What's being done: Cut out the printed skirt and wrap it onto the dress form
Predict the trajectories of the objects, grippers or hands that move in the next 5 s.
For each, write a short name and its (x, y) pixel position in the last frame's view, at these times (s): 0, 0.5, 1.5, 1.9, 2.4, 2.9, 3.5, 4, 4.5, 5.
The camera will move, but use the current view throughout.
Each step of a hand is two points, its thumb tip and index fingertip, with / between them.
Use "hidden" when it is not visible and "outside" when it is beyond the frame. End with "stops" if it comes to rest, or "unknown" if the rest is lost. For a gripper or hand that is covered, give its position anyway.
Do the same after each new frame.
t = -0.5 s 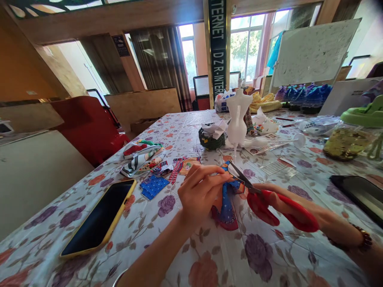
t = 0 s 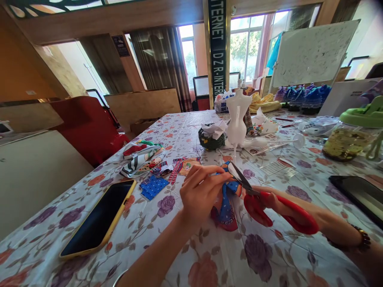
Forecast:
orange, blue and red printed skirt: (226, 203) (226, 204) (220, 195) (222, 197) (223, 205) (222, 205) (220, 204) (220, 206) (219, 207) (218, 211)
left hand: (225, 178)/(231, 178) (232, 182)/(236, 182) (221, 163)/(220, 161) (227, 165)/(224, 162) (232, 172)/(236, 169) (230, 179)/(219, 182) (226, 170)/(225, 171) (228, 172)/(223, 169) (228, 172)/(227, 167) (230, 179)/(227, 170)

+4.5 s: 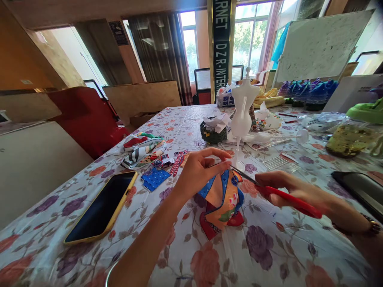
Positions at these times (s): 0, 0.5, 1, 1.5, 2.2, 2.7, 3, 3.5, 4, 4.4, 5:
red-handled scissors: (271, 191) (273, 195) (277, 195) (281, 194) (285, 194) (286, 194) (287, 194) (287, 195) stops
orange, blue and red printed skirt: (222, 199) (221, 202) (222, 203) (222, 205) (223, 206) stops
left hand: (232, 164)/(230, 159) (234, 171)/(230, 163) (235, 173)/(234, 166) (237, 175)/(238, 169) (238, 175)/(238, 170) (238, 176)/(241, 171) (237, 175)/(241, 171) (238, 173)/(241, 172) (240, 178)/(240, 173) stops
right hand: (267, 200)/(271, 201) (269, 205)/(281, 207) (276, 208)/(286, 202) (279, 206)/(293, 205) (283, 209)/(298, 205) (282, 208)/(296, 205) (283, 208)/(298, 205) (288, 208)/(299, 206) (285, 213)/(299, 206) (286, 215)/(299, 208) (286, 214)/(300, 210)

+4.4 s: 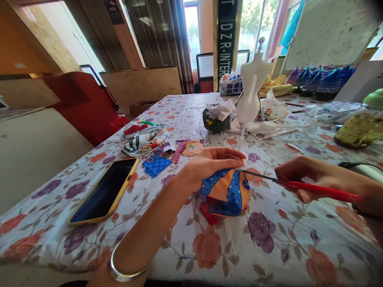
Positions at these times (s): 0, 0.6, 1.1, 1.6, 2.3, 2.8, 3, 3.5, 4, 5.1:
red-handled scissors: (293, 184) (293, 185) (292, 185) (292, 185) (290, 183) (287, 184) (287, 184) (283, 184) hidden (278, 185)
left hand: (245, 164)/(244, 160) (245, 164)/(244, 159) (244, 165)/(244, 159) (244, 165)/(244, 160) (230, 170)/(238, 156) (232, 166)/(238, 154) (233, 165)/(237, 152) (235, 165)/(239, 154) (238, 164)/(239, 154) (237, 172)/(240, 155)
right hand: (293, 202)/(305, 196) (292, 201)/(306, 198) (291, 202)/(307, 197) (293, 206)/(308, 197) (291, 200)/(306, 194) (298, 194)/(295, 206) (287, 196)/(296, 205) (289, 196)/(281, 201) unknown

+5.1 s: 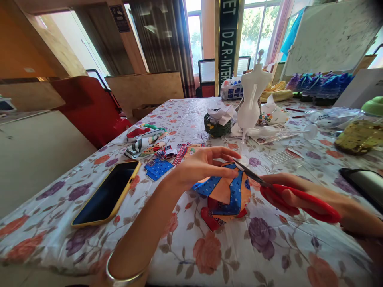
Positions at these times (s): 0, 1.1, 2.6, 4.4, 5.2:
red-handled scissors: (278, 191) (276, 192) (278, 195) (282, 198) (283, 198)
orange, blue and red printed skirt: (224, 195) (225, 195) (225, 199) (227, 203) (226, 203)
left hand: (237, 176)/(241, 160) (239, 176)/(242, 163) (240, 181)/(244, 175) (246, 190)/(253, 185) (245, 188)/(253, 186)
right hand: (274, 195)/(278, 215) (273, 191)/(274, 212) (277, 196)/(272, 213) (281, 217)/(277, 219) (279, 211)/(275, 212)

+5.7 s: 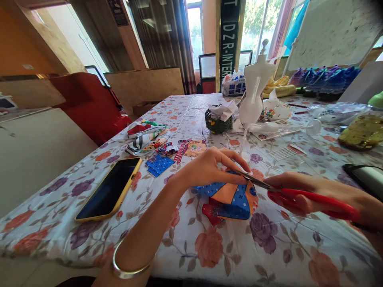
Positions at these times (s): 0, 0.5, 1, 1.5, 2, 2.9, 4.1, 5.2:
red-handled scissors: (286, 194) (285, 194) (283, 192) (282, 192) (281, 191) stops
left hand: (248, 184)/(255, 182) (249, 185)/(256, 182) (248, 183)/(253, 179) (251, 183)/(252, 178) (251, 182)/(247, 178) (253, 181)/(248, 177) (250, 178)/(250, 174) (254, 179)/(247, 173)
right hand: (285, 210)/(295, 214) (287, 215)/(308, 218) (283, 211)/(299, 215) (281, 210)/(291, 211) (282, 198)/(289, 209) (280, 199)/(284, 208) (274, 197)/(293, 208) (277, 197)/(278, 208)

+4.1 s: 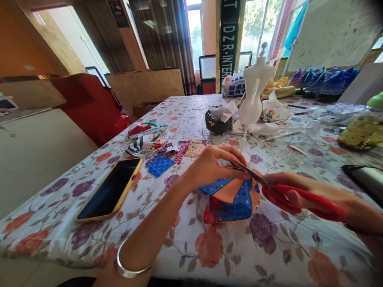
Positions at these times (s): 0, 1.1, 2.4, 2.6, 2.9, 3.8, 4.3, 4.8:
red-handled scissors: (279, 191) (278, 191) (276, 190) (276, 190) (274, 189) (273, 169) (262, 174) (295, 143)
left hand: (250, 178)/(250, 175) (254, 179)/(247, 173) (254, 180)/(245, 174) (254, 179)/(245, 172) (252, 179)/(244, 172) (231, 150)/(224, 154) (212, 101)/(212, 104) (216, 110)/(213, 110)
right hand: (274, 197)/(292, 208) (276, 197)/(277, 208) (275, 202)/(274, 208) (276, 196)/(271, 205) (280, 198)/(265, 200) (259, 185)/(264, 173) (252, 182)/(260, 177) (278, 142)/(283, 144)

